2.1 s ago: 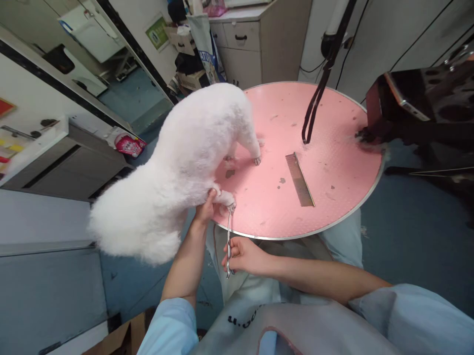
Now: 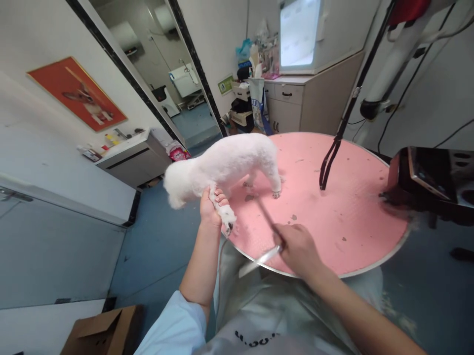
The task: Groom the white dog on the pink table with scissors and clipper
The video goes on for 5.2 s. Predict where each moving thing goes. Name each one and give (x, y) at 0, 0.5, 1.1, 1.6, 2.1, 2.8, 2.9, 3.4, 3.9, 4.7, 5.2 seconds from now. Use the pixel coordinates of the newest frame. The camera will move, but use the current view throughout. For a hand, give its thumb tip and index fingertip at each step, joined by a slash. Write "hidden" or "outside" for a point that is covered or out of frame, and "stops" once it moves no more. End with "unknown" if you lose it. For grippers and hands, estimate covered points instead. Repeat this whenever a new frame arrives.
silver grooming scissors: (264, 258) (249, 271) (261, 217) (234, 235) (244, 231) (240, 227) (238, 225) (239, 225) (239, 226) (238, 226) (231, 260)
metal grooming comb: (268, 218) (235, 230) (253, 223) (254, 212) stops
left hand: (211, 187)/(214, 191) (207, 188)/(211, 189) (205, 188)/(209, 189) (200, 188)/(205, 188) (202, 187)/(206, 189) (203, 189)/(208, 191) (204, 189)/(209, 191) (206, 189)/(210, 191) (206, 192)/(210, 193) (207, 193)/(211, 194) (203, 190)/(208, 194)
right hand: (279, 233)/(272, 228) (253, 230)/(244, 223) (259, 234)/(259, 230) (243, 252)/(239, 245) (255, 239)/(249, 238) (253, 229)/(247, 230) (252, 227)/(246, 228) (256, 226)/(250, 228) (253, 231)/(247, 230) (260, 231)/(252, 233) (233, 282)/(228, 270)

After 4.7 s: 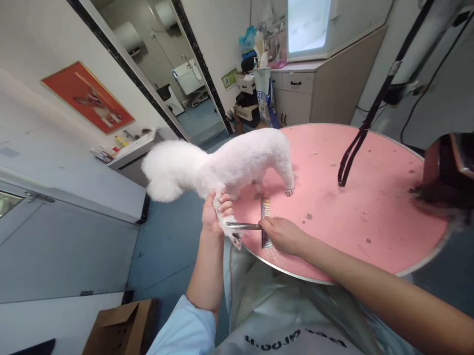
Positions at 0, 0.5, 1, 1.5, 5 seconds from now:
silver grooming scissors: (248, 227) (242, 263) (244, 260) (246, 258) (421, 269)
metal grooming comb: (265, 215) (265, 215) (265, 215) (265, 215) (396, 234)
right hand: (272, 232)/(263, 233) (245, 285)/(239, 273) (249, 278)/(241, 268) (253, 274)/(245, 267) (427, 261)/(411, 257)

